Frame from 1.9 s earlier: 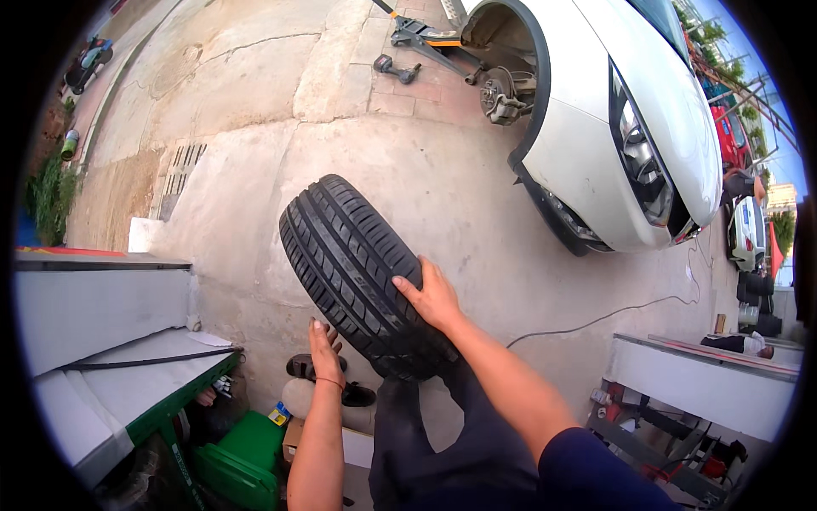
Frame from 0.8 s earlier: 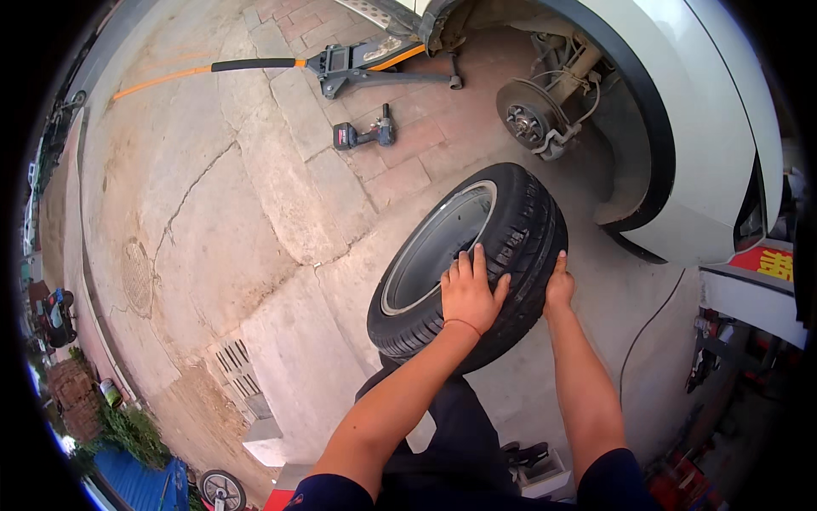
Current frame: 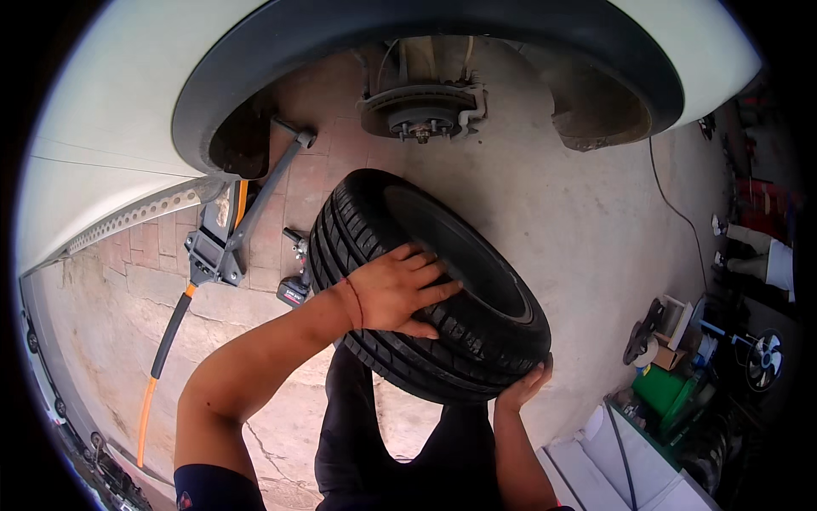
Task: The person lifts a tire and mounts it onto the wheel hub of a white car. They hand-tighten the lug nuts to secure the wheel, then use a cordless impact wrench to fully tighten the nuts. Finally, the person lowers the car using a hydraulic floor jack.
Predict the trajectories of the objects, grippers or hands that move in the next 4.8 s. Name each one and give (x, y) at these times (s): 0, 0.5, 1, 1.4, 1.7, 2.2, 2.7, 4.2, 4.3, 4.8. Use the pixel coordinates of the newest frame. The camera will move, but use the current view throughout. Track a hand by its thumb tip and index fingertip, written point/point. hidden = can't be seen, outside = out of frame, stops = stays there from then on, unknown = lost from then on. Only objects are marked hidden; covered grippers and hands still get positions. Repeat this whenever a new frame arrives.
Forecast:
car wheel with black tire and alloy rim: (429, 287) (377, 257) (414, 164) (430, 157) (419, 150) (419, 149) (417, 163) (424, 148) (420, 147) (428, 144)
left hand: (436, 326)/(457, 277) (333, 243)/(335, 201) (415, 147)/(418, 108) (388, 104)/(386, 74) (403, 233)/(389, 212) (424, 206)/(403, 185) (424, 203)/(403, 180) (447, 156)/(421, 142) (447, 154)/(422, 144) (450, 154)/(418, 138)
right hand: (545, 360)/(551, 348) (489, 241)/(516, 233) (482, 272)/(490, 271) (447, 196)/(475, 179) (458, 195)/(458, 174) (465, 182)/(473, 152) (444, 173)/(460, 142) (362, 140)/(377, 119) (359, 140)/(374, 120) (350, 135)/(377, 122)

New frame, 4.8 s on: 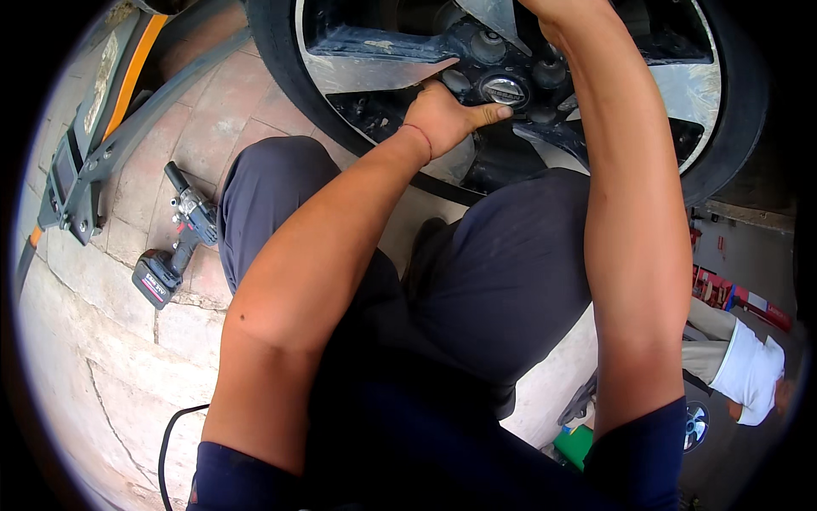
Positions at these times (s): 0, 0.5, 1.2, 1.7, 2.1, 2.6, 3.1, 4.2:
car wheel with black tire and alloy rim: (504, 74) (507, 77) (520, 19) (541, 2) (514, 20) (502, 42) (489, 37) (448, 69)
left hand: (506, 117)/(440, 78) (501, 115)/(439, 67) (494, 110)/(463, 68) (455, 95)/(451, 77) (477, 110)/(457, 96) (473, 116)/(444, 97) (411, 133)/(414, 98) (182, 230)/(184, 207)
right hand: outside outside outside outside (493, 136)/(518, 116) (517, 122)/(527, 143) (460, 110)/(463, 111) (460, 88)/(474, 120)

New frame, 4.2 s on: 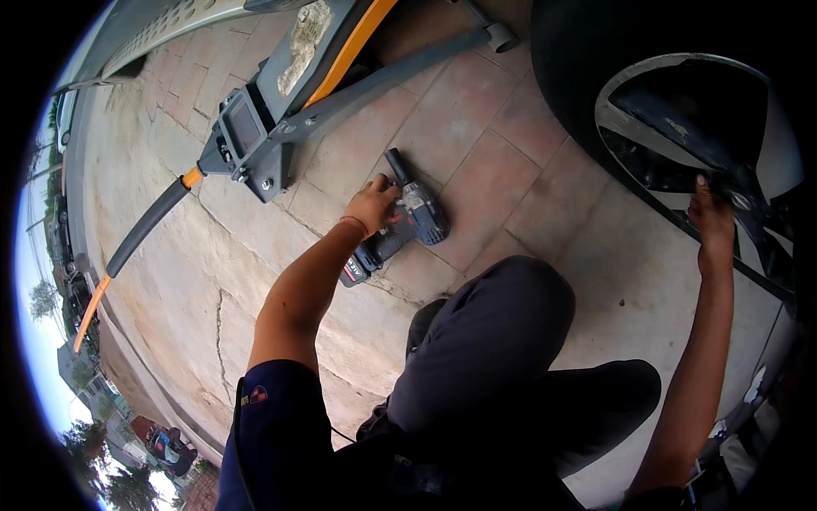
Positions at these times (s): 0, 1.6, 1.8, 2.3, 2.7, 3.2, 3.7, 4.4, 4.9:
car wheel with black tire and alloy rim: (689, 147) (697, 140) (696, 139) (723, 136) (704, 98) (719, 102) (761, 141) stops
handful of silver lug nuts: (393, 208) (386, 222) (385, 202) (387, 207) (688, 211) (732, 220) (749, 197) (791, 212) (787, 209)
silver lug nut: hidden hidden hidden hidden hidden hidden (741, 223) (751, 190) (751, 189)
left hand: (390, 214)/(397, 193) (385, 226)/(384, 213) (389, 209)/(383, 199) (387, 209)/(384, 201) (690, 240)/(694, 209) (732, 243)/(730, 215) (762, 217)/(733, 207) unknown
right hand: (698, 172)/(702, 208) (700, 172)/(697, 200) (701, 174)/(697, 205) (683, 171)/(682, 199) (668, 175)/(677, 170) (680, 174)/(683, 168) (741, 229)/(738, 207) (748, 190)/(750, 195) (753, 192)/(742, 199)

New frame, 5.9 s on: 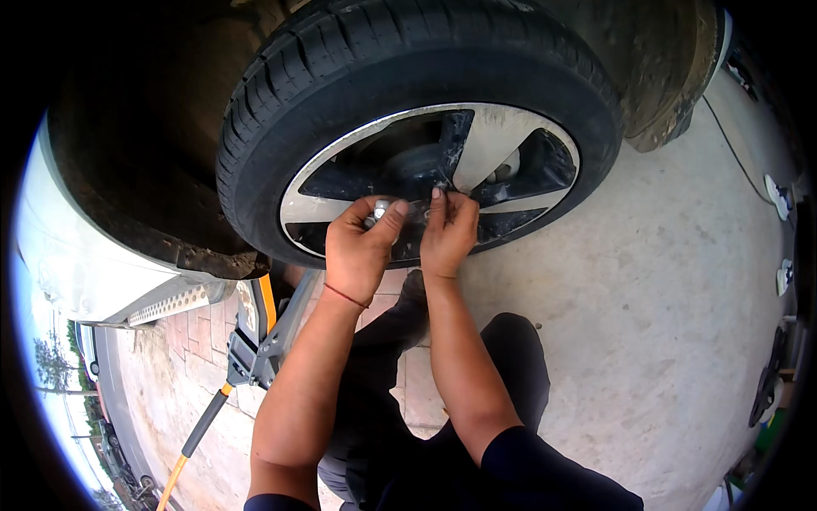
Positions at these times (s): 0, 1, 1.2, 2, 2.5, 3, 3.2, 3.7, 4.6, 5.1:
handful of silver lug nuts: (378, 212) (381, 215) (382, 214) (387, 205) (390, 207) (388, 207) (388, 209) (396, 210) stops
left hand: (403, 207)/(401, 213) (407, 207)/(403, 211) (409, 208)/(406, 212) (412, 200)/(409, 205) (416, 199)/(411, 205) (416, 199)/(409, 202) (416, 203)/(411, 208) (424, 206)/(417, 208) (428, 207)/(418, 205) (426, 202)/(418, 200)
right hand: (437, 194)/(447, 198) (435, 198)/(446, 190) (440, 192)/(447, 192) (439, 193)/(447, 202) (444, 191)/(450, 201) (438, 194)/(447, 199) (438, 196)/(448, 197) (436, 196)/(444, 192) (403, 221)/(428, 198) (432, 193)/(441, 195)

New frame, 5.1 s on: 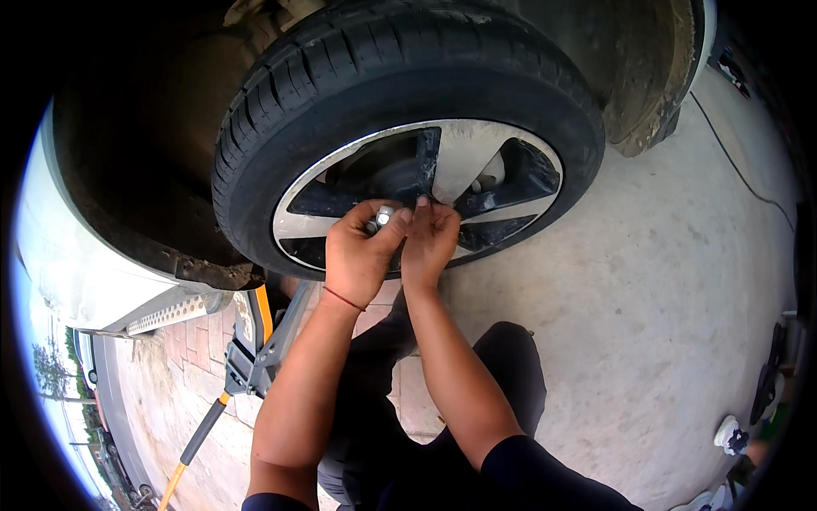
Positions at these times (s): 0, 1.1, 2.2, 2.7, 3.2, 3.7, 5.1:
handful of silver lug nuts: (380, 217) (376, 226) (374, 209) (379, 210) (394, 245) (407, 276) (385, 247)
silver lug nut: hidden hidden hidden hidden (422, 268) (435, 231) (435, 229)
left hand: (408, 214)/(402, 212) (401, 225)/(395, 225) (400, 205)/(395, 208) (404, 204)/(399, 205) (425, 285)/(411, 263) (420, 290)/(410, 271) (415, 254)/(407, 247)
right hand: (418, 204)/(427, 206) (426, 210)/(437, 207) (426, 203)/(426, 214) (430, 199)/(427, 212) (433, 255)/(422, 259) (435, 230)/(437, 230) (436, 228)/(439, 232)

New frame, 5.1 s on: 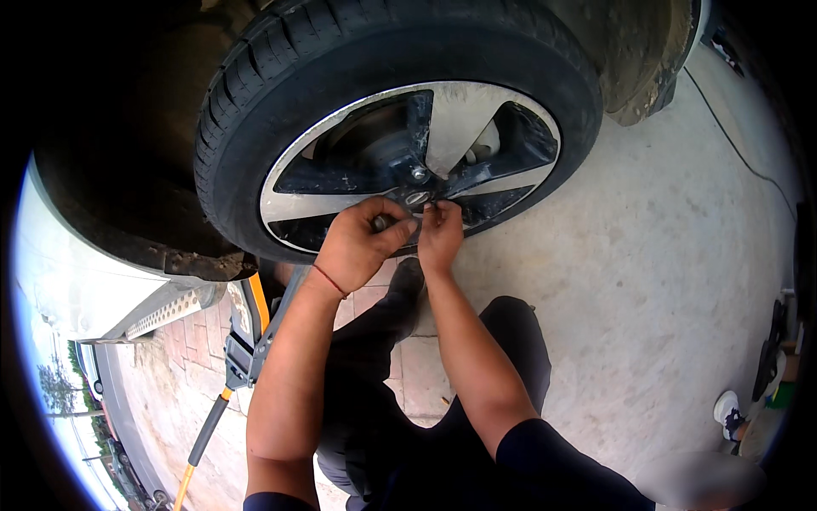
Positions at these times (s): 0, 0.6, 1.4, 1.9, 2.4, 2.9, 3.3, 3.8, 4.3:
silver lug nut: (431, 204) (435, 211) (449, 182) stops
left hand: (412, 229)/(403, 222) (399, 201)/(398, 214) (413, 210)/(410, 220) (409, 211)/(405, 218) (411, 210)/(406, 214) (412, 207)/(409, 211) (409, 206)/(406, 209) (406, 200)/(405, 211) (390, 207)/(405, 204)
right hand: (432, 203)/(435, 207) (438, 207)/(433, 213) (444, 186)/(453, 183) (446, 186)/(457, 185) stops

